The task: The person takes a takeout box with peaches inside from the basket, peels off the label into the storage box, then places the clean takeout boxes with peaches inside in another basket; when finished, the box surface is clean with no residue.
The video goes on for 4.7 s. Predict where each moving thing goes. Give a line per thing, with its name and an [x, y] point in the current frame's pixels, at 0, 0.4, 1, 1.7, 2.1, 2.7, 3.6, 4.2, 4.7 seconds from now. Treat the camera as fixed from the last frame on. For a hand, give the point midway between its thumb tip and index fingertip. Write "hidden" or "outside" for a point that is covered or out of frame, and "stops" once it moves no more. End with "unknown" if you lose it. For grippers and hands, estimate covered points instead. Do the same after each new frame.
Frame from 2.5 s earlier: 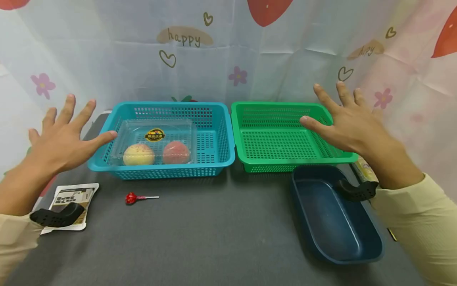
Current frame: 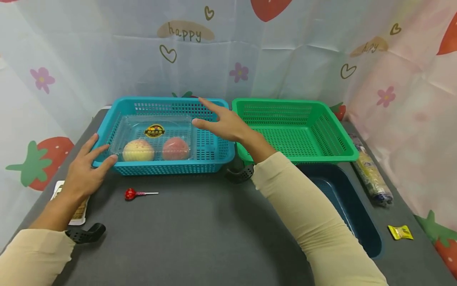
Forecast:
clear plastic takeout box with two peaches: [154, 140] [154, 140] [154, 140] [154, 140] [165, 136] [174, 127] [188, 139] [201, 163] [215, 180]
round black and yellow label sticker: [154, 131] [154, 131] [154, 131] [155, 131] [163, 127] [175, 115] [190, 125] [203, 148] [218, 165]
right hand: [197, 112] [191, 120] [185, 128] [181, 131] [189, 123] [205, 114] [228, 126] [243, 149] [258, 165]

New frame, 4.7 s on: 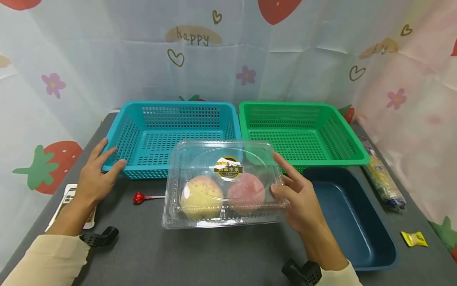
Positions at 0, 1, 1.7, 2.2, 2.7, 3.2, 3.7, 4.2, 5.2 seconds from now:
clear plastic takeout box with two peaches: [226, 184] [240, 210] [242, 212] stops
round black and yellow label sticker: [228, 168] [242, 196] stops
right hand: [268, 168] [275, 191] [275, 194] [275, 195] [276, 194] [276, 194] [275, 193] [275, 194] [261, 176]

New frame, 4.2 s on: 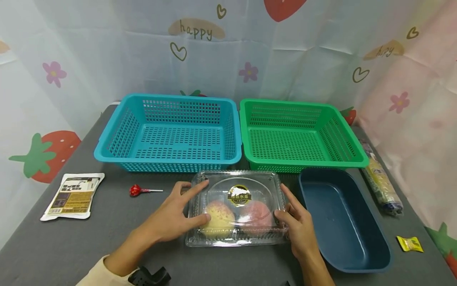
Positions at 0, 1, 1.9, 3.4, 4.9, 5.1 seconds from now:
round black and yellow label sticker: [239, 195] [239, 195] [238, 198] [268, 187] [328, 205] [328, 208]
right hand: [273, 193] [259, 174] [233, 185] [260, 174] [315, 191] [316, 193]

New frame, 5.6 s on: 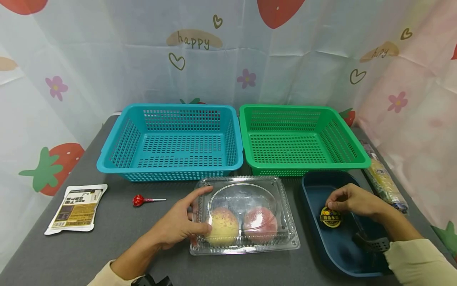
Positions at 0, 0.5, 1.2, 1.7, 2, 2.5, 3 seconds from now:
right hand: [318, 202] [316, 202] [332, 174] [344, 156] stops

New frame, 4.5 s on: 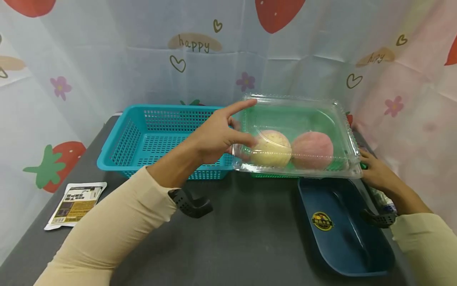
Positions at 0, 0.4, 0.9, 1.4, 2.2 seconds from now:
clear plastic takeout box with two peaches: hidden [306, 129] [302, 133] [298, 141] [296, 146]

